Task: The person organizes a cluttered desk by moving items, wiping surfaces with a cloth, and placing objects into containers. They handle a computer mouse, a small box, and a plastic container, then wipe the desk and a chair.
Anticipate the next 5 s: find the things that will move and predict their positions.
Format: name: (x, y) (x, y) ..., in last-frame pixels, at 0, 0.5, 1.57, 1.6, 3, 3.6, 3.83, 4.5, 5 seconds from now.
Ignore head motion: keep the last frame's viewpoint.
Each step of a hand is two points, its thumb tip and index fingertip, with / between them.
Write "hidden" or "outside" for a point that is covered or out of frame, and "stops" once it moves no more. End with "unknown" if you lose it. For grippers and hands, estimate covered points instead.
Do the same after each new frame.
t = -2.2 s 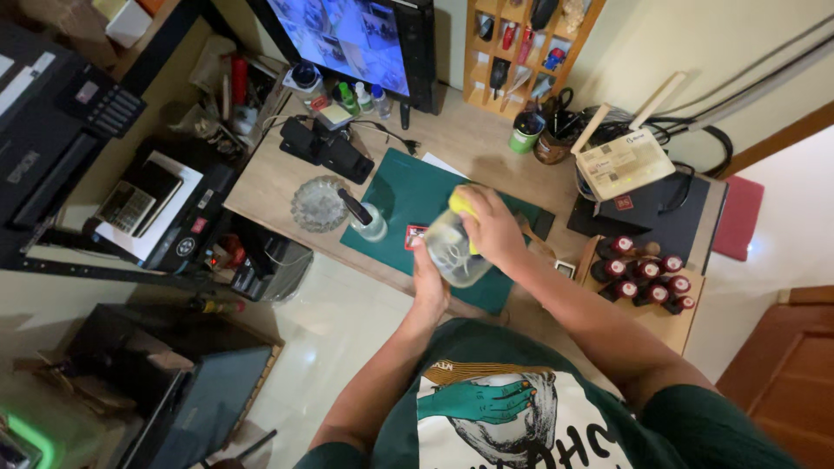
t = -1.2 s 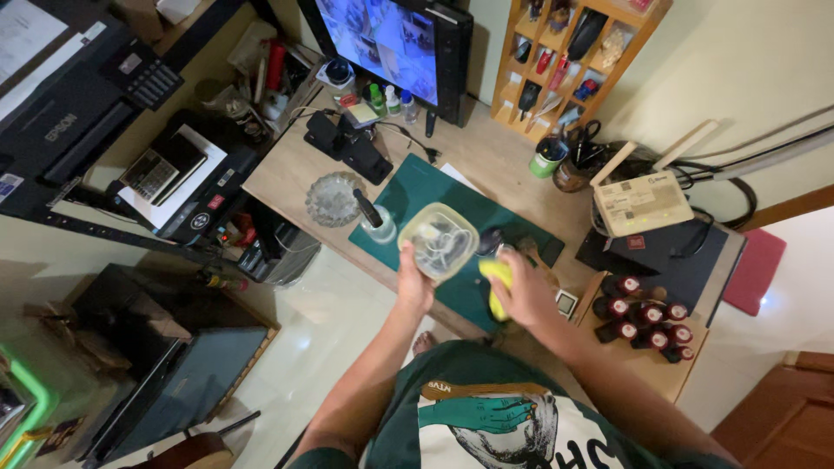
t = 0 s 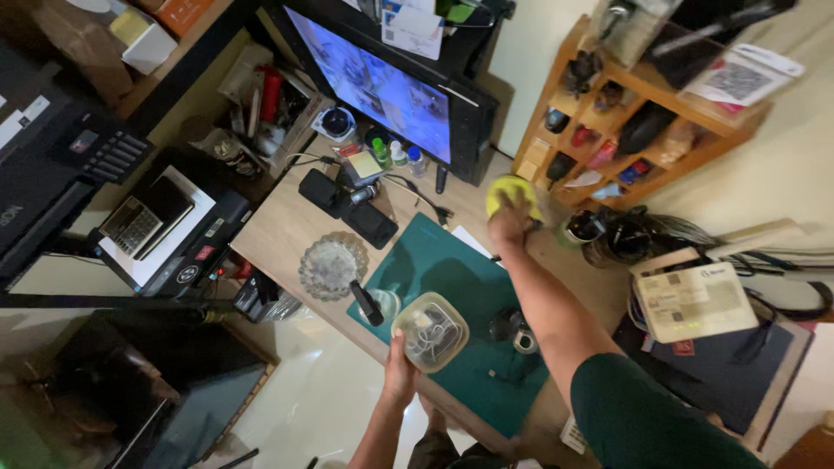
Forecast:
clear plastic container with cables: (430, 332) (448, 317) (450, 320) (451, 321) (531, 198) stops
yellow and black cloth: (511, 198) (514, 182) (509, 158) (509, 158) (573, 276) (572, 284) (586, 299) (510, 349) (527, 356)
small red and white box: (424, 318) (424, 318) (424, 318) (424, 318) (424, 318) (424, 318) (424, 318) (424, 318) (454, 310)
left hand: (395, 332)/(414, 321) (412, 322)/(429, 316) (414, 317)/(433, 307) (414, 317)/(433, 307) (503, 196)/(498, 196) (495, 209)/(482, 194) (461, 264)/(459, 251) (427, 308)/(426, 269) (462, 321)/(437, 298)
right hand: (494, 211)/(496, 188) (507, 186)/(525, 178) (494, 169)/(526, 146) (493, 170)/(525, 147) (569, 290)/(583, 264) (571, 296)/(584, 273) (590, 302)/(588, 291) (514, 365)/(509, 349) (529, 363)/(541, 341)

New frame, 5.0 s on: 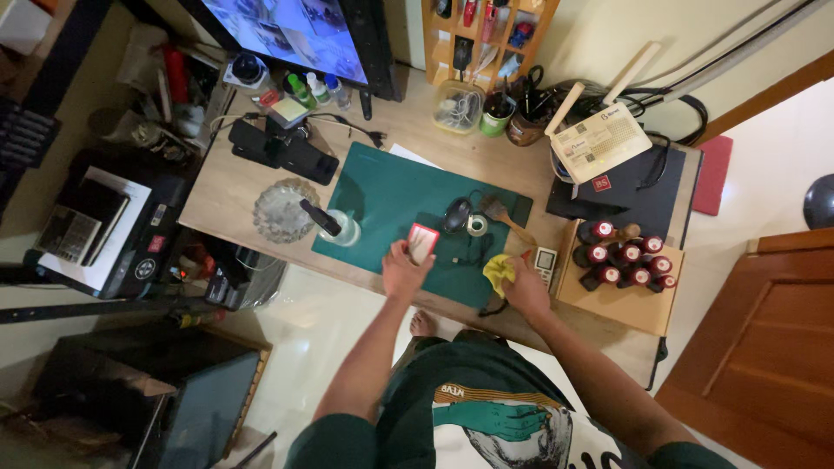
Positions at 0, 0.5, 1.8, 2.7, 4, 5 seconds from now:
yellow and black cloth: (499, 272) (535, 277) stops
small red and white box: (421, 244) (459, 233) (492, 92) (476, 115) stops
black wired computer mouse: (456, 215) (456, 215) (456, 215) (488, 183) (425, 211) (458, 249)
small roll of tape: (477, 225) (477, 225) (477, 225) (530, 200) (475, 121) (475, 121)
left hand: (433, 258)/(405, 242) (462, 250)/(439, 223) (465, 118)/(462, 117) (456, 238)/(456, 208) (428, 255)/(406, 226) (464, 254)/(452, 246)
right hand: (502, 279)/(509, 257) (471, 243)/(471, 223) (532, 236)/(530, 218) (507, 236)/(510, 219) (480, 248)/(478, 241) (480, 246)/(487, 238)

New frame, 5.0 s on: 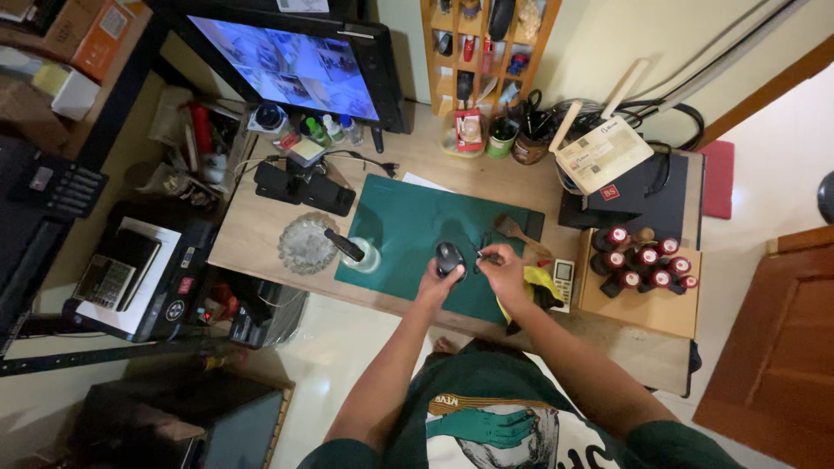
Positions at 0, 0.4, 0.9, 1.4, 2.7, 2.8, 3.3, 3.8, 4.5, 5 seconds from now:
yellow and black cloth: (537, 287) (537, 287) (537, 287) (485, 284) (473, 234) (460, 243) (463, 240) (468, 240) (447, 263) (479, 238)
black wired computer mouse: (448, 259) (448, 244) (430, 243) (427, 253) (446, 244) (441, 247) (448, 256) (438, 255) (432, 237) (454, 249)
left hand: (463, 269)/(451, 261) (462, 252)/(452, 241) (442, 248)/(435, 243) (442, 267)/(424, 246) (433, 256)/(436, 240) (436, 254)/(436, 239) (436, 261)/(439, 244) (416, 253)/(434, 255) (417, 249)/(441, 251) (425, 242)/(460, 253)
right hand: (478, 261)/(484, 251) (479, 262)/(487, 237) (455, 292)/(450, 256) (496, 284)/(485, 274) (477, 221)/(472, 207) (468, 240)/(462, 225) (476, 237)/(463, 221) (471, 237)/(464, 219) (455, 273)/(446, 265) (486, 225)/(483, 202)

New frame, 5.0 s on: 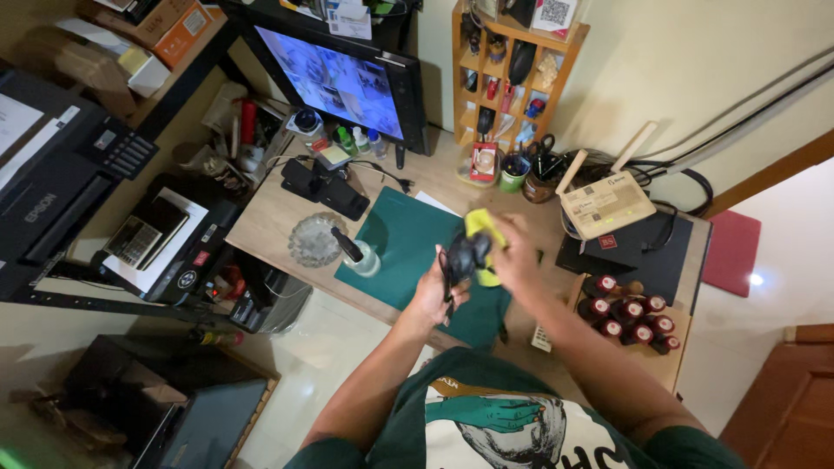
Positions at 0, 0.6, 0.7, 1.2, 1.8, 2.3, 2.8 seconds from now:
yellow and black cloth: (481, 244) (488, 255) (468, 255) (472, 283) (523, 231) (486, 217) (469, 229)
left hand: (432, 246)/(464, 261) (440, 260)/(453, 238) (450, 262)/(453, 233) (426, 252)/(459, 258) (448, 258)/(454, 237) (465, 271)/(437, 224) (473, 273)/(431, 216)
right hand: (491, 237)/(491, 215) (493, 251)/(489, 230) (482, 262)/(474, 240) (493, 280)/(472, 264) (535, 228)/(533, 205) (494, 222)/(492, 207) (484, 233)/(479, 216)

